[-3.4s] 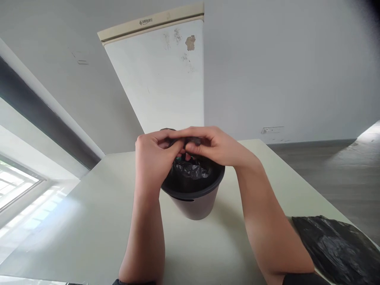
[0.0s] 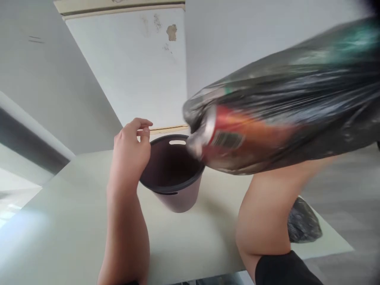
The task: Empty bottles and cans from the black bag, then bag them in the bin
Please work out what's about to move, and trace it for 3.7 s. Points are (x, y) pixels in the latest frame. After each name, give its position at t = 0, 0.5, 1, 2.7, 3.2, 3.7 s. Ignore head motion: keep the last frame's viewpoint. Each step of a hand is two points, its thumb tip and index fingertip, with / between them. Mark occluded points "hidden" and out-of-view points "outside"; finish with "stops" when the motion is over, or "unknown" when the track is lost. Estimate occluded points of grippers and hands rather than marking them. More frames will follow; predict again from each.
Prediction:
filled black plastic bag: (285, 107) (251, 149) hidden (231, 177) (229, 186) (229, 186)
empty black bin liner: (303, 222) (303, 222) (303, 222) (303, 222) (284, 229) hidden
left hand: (150, 131)/(155, 128) (150, 137)/(151, 134) (146, 140)/(148, 136) unknown
right hand: (269, 96)/(257, 95) (280, 115)/(264, 124) unknown

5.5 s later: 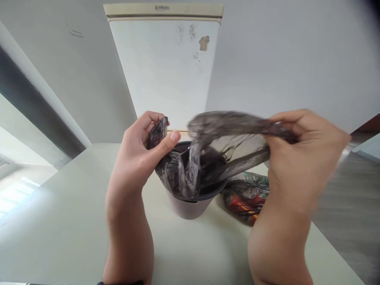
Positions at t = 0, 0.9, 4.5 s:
empty black bin liner: (205, 154) (212, 148) hidden
left hand: (181, 127)/(171, 130) (183, 145)/(169, 148) unknown
right hand: (267, 132)/(263, 124) (298, 116)/(297, 110) unknown

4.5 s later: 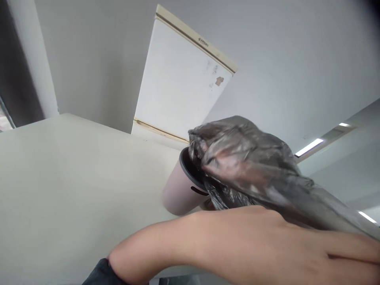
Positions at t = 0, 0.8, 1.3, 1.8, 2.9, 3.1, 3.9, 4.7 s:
empty black bin liner: hidden (202, 160) (192, 151) (197, 162) (190, 169) (189, 172) (186, 169) (190, 164)
mauve plastic bin: (184, 186) (184, 186) (184, 186) (184, 186) (184, 186) (184, 186) (185, 181) (186, 174)

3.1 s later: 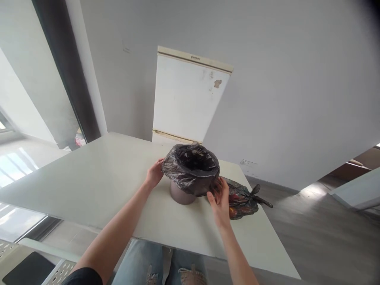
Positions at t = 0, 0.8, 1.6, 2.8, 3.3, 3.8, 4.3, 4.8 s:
filled black plastic bag: (239, 200) (239, 200) (239, 200) (239, 200) (239, 200) (239, 200) (239, 200) (195, 196)
empty black bin liner: (191, 167) (191, 166) (195, 162) (154, 143) (171, 141) (235, 150) (236, 156) (236, 156)
mauve plastic bin: (186, 182) (189, 176) (191, 170) (154, 153) (171, 152) (231, 160) (231, 163) (231, 163)
left hand: (162, 162)/(166, 161) (174, 171)/(172, 171) (168, 204)/(166, 200) (169, 210)/(166, 204) (172, 209)/(168, 204) (171, 208)/(169, 205) (172, 208)/(169, 204) (179, 178)/(178, 179)
right hand: (209, 192)/(220, 178) (183, 196)/(198, 177) (180, 190)/(192, 176) (154, 166)/(156, 154) (188, 150)/(183, 146) (240, 158)/(239, 155) (250, 171)/(253, 159) (218, 196)/(218, 195)

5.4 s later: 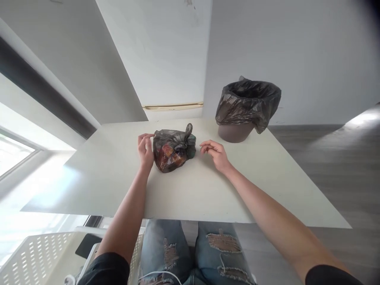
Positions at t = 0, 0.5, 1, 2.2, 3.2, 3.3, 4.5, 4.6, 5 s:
filled black plastic bag: (173, 150) (183, 151) (179, 150) (171, 149) (172, 159) (172, 159) (169, 156) (169, 156) (174, 156)
left hand: (151, 139)/(156, 138) (175, 148)/(175, 151) (143, 141)/(148, 141) (123, 140)/(130, 145) (162, 174)/(170, 167) (161, 173)/(165, 163) (180, 163)/(180, 155) (181, 168)/(185, 164) (191, 165)/(192, 162)
right hand: (205, 152)/(200, 146) (200, 152)/(200, 152) (212, 140)/(211, 142) (213, 143)/(211, 141) (187, 178)/(184, 181) (187, 177)/(183, 179) (196, 168)/(189, 167) (200, 167)/(196, 171) (201, 157)/(202, 162)

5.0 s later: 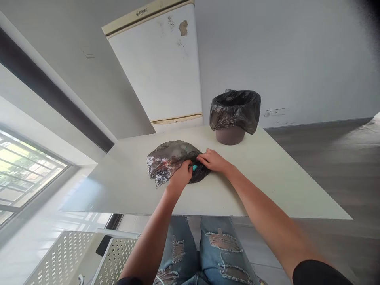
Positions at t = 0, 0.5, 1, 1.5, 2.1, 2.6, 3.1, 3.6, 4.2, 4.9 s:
filled black plastic bag: (175, 161) (175, 160) (180, 162) (178, 165) (176, 164) (180, 164) (184, 162) (188, 161) (169, 160) (180, 164)
clear bottle with teal cap: (191, 165) (192, 162) (106, 147) (115, 158) (117, 155) stops
orange soda can: hidden hidden hidden hidden hidden hidden hidden (219, 157) (189, 175) (141, 157)
left hand: (190, 168)/(191, 165) (195, 166)/(199, 164) (65, 147)/(66, 144) (105, 147)/(101, 148) (119, 149)/(100, 144) (165, 160)/(163, 155) (170, 163)/(170, 158) (165, 163)/(165, 159) (194, 188)/(185, 167) (149, 159)/(139, 157)
right hand: (197, 159)/(199, 165) (204, 165)/(193, 157) (203, 164)/(194, 157) (202, 163)/(192, 162) (199, 162)/(198, 164) (187, 173)/(183, 170) unknown

